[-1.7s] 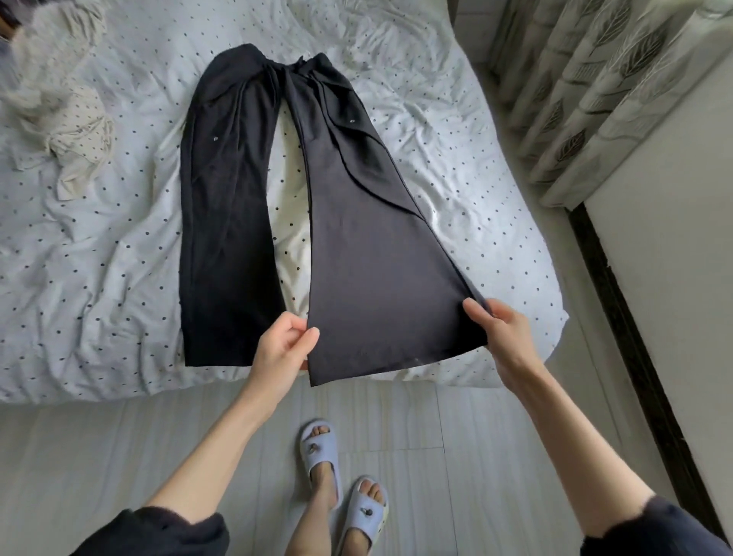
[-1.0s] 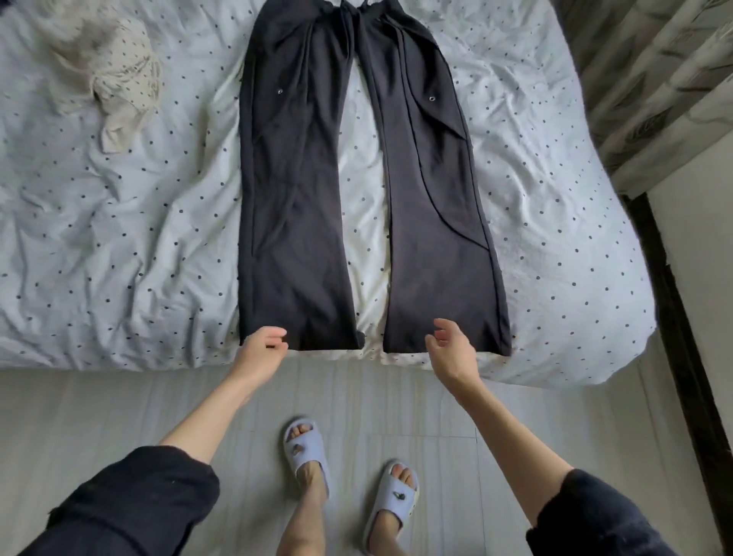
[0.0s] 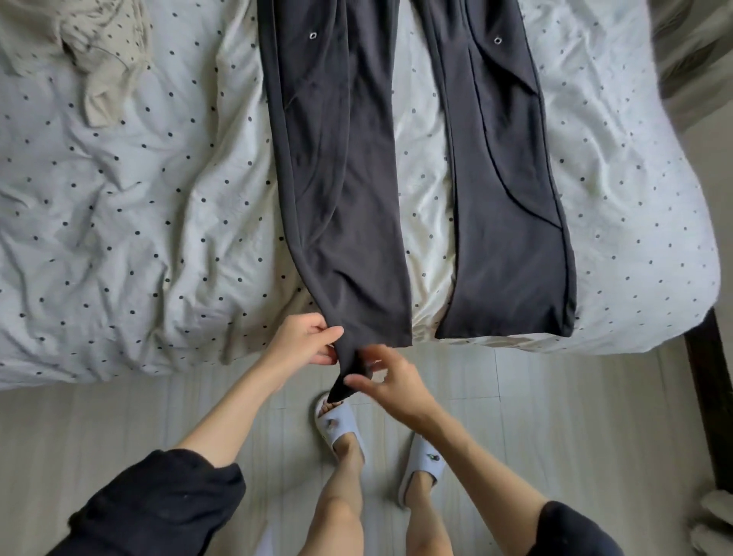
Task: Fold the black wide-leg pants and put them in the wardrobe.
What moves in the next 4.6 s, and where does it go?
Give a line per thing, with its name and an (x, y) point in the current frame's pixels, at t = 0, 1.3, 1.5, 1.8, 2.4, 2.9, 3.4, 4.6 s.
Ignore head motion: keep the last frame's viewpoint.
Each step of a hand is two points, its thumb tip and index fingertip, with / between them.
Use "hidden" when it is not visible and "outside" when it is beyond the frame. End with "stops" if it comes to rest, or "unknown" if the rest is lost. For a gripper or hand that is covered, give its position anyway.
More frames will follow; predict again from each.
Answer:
black wide-leg pants: (384, 132) (520, 118) (516, 123) (510, 103) (455, 90) (434, 49) (445, 61) (470, 64)
left hand: (339, 330)/(336, 338) (563, 197)/(562, 205) (562, 198)/(553, 211) (510, 154)/(515, 161) outside outside outside (417, 6)/(403, 21)
right hand: (345, 378)/(357, 357) (588, 329)/(595, 332) (585, 312)/(588, 322) (586, 231)/(577, 240) outside outside outside (502, 15)/(507, 38)

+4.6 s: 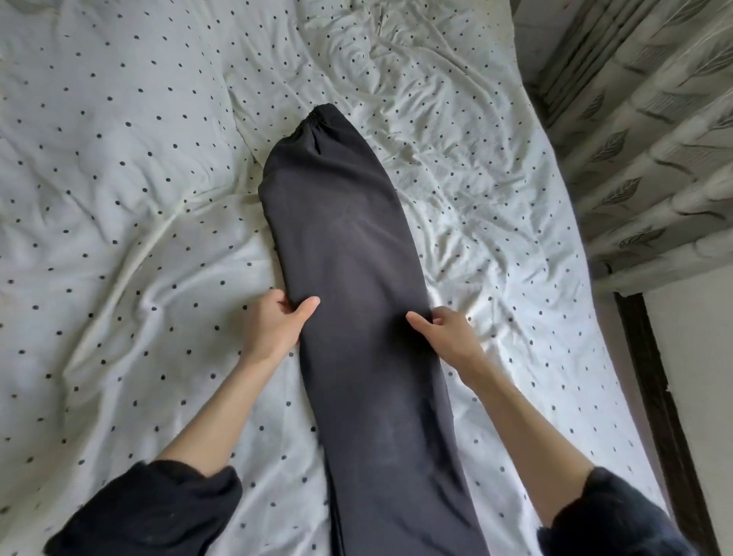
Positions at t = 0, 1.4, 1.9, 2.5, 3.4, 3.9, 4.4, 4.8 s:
black wide-leg pants: (372, 361) (393, 452) (398, 491) outside (387, 428) outside (413, 540) (380, 396)
left hand: (313, 297)/(296, 314) outside outside outside outside outside outside outside
right hand: (408, 312)/(417, 329) outside outside outside outside outside outside (481, 555)/outside

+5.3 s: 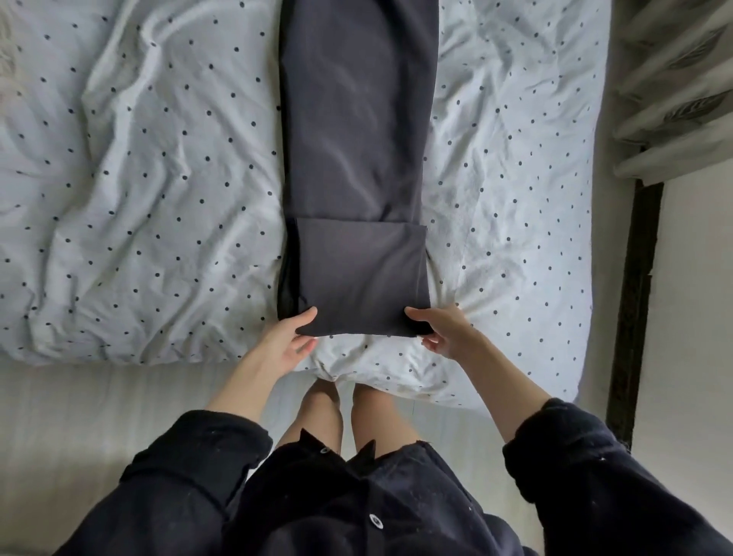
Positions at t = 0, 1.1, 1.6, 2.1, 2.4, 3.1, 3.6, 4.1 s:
black wide-leg pants: (355, 172) (363, 75) (364, 72) (379, 202) (387, 200) (391, 147) (390, 153) (387, 153)
left hand: (321, 311)/(309, 315) (300, 184)/(292, 207) (316, 179)/(310, 176) (317, 307)/(313, 304) (325, 261)/(318, 269) (356, 151)/(338, 113) (377, 157)/(367, 111) (324, 197)/(295, 220)
right hand: (402, 314)/(414, 313) (413, 201)/(417, 217) (408, 192)/(417, 199) (432, 325)/(450, 325) (445, 288)/(462, 298) (437, 134)/(441, 107) (412, 133)/(415, 107) (398, 107)/(403, 49)

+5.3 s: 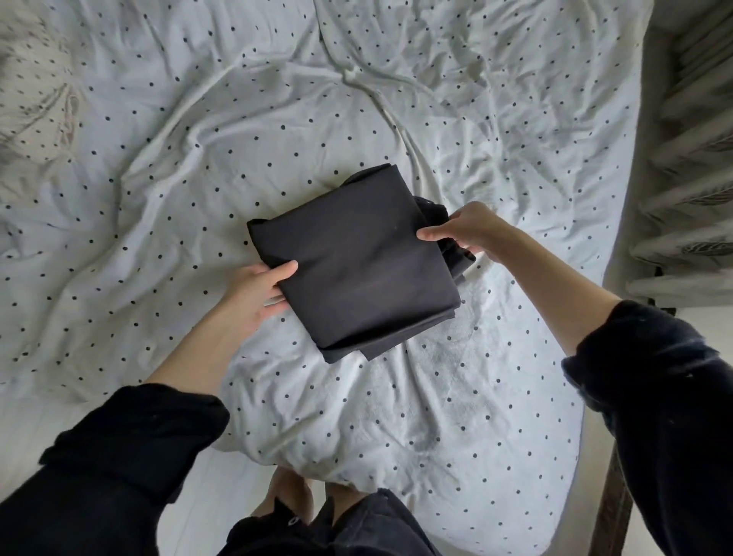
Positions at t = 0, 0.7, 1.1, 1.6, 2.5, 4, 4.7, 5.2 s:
black wide-leg pants: (361, 261) (436, 251) (646, 541) hidden hidden hidden hidden hidden
left hand: (299, 264)/(296, 266) (382, 192)/(378, 183) outside unknown
right hand: (417, 236)/(461, 228) (533, 275)/(550, 270) outside unknown

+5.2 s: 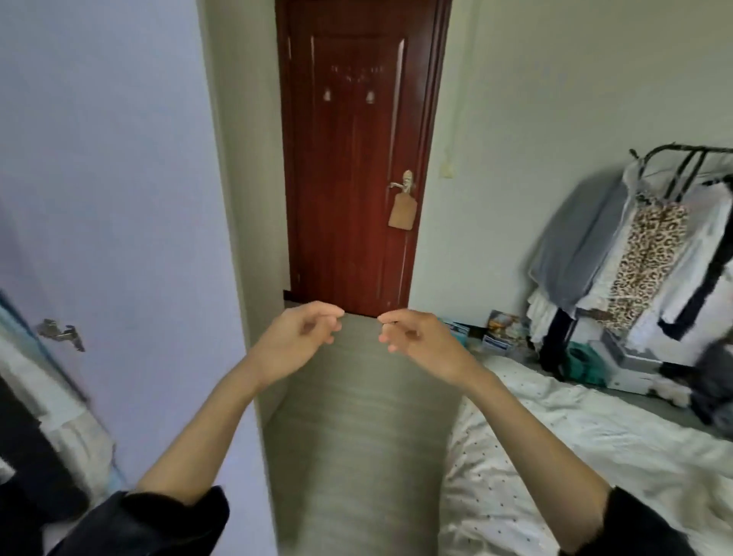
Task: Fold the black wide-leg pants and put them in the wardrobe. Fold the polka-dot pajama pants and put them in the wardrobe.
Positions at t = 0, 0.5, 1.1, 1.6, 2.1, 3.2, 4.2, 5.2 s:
cream polka-dot pajama pants: (710, 504) (710, 504) (710, 504) outside outside outside outside hidden
left hand: (332, 320)/(344, 315) (567, 342)/(579, 343) (667, 437)/(676, 443) (695, 544)/(726, 539) (690, 465)/(688, 474) outside unknown
right hand: (385, 329)/(375, 324) (625, 372)/(615, 368) (732, 480)/(730, 484) outside outside outside unknown

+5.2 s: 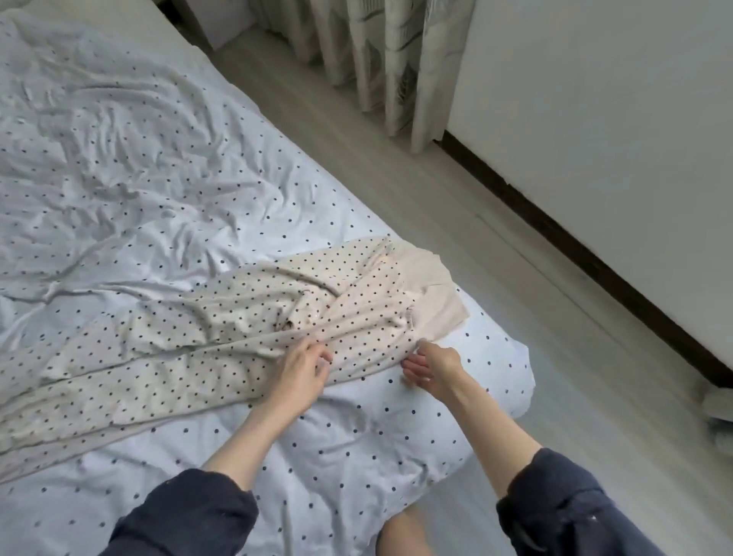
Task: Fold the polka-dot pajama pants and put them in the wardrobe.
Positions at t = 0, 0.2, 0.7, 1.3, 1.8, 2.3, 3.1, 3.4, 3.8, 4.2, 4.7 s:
cream polka-dot pajama pants: (212, 350) (213, 349) (249, 365) (218, 373) (148, 408) (128, 443) (72, 508) (16, 542) (49, 521) (25, 517) outside
left hand: (326, 361)/(329, 357) (334, 384)/(333, 354) (341, 415)/(348, 405) (261, 458)/(269, 426) (139, 454)/(147, 446) (9, 551)/(27, 518) outside outside outside outside outside
right hand: (417, 347)/(416, 352) (400, 320)/(405, 323) (468, 347)/(477, 346) (378, 407)/(377, 407) (250, 423)/(240, 441) (256, 485)/(250, 497) outside outside outside outside outside

